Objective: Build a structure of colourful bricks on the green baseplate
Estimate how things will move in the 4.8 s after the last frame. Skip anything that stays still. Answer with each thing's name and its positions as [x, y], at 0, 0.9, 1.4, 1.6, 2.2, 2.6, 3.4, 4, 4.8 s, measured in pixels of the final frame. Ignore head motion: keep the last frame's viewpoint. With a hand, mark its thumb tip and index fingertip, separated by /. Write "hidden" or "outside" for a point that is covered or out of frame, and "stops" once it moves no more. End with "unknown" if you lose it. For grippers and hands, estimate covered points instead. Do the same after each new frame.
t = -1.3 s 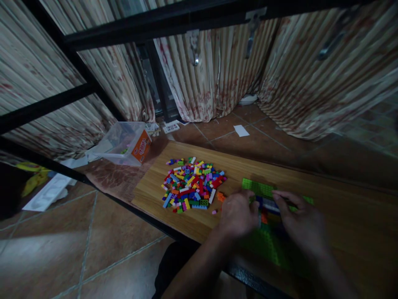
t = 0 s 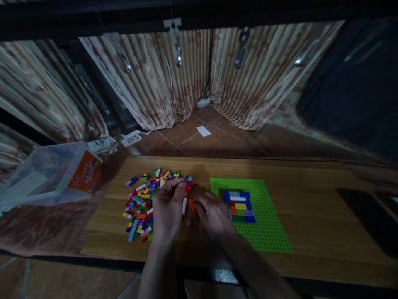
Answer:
small orange brick: hidden hidden hidden hidden [197, 203] [200, 203] [251, 200] [249, 199] hidden
left hand: [185, 182]/[186, 180] [191, 183]/[188, 181] [194, 182]/[190, 180] [190, 182]/[188, 180] [172, 181]/[172, 180] [181, 183]/[181, 181] [228, 203]/[226, 194] stops
right hand: [197, 202]/[192, 204] [195, 203]/[191, 199] [199, 202]/[192, 199] [198, 202]/[193, 202] [199, 206]/[193, 205] [203, 202]/[196, 203] [252, 204]/[247, 199] [252, 203]/[249, 190] [247, 193]/[244, 194]

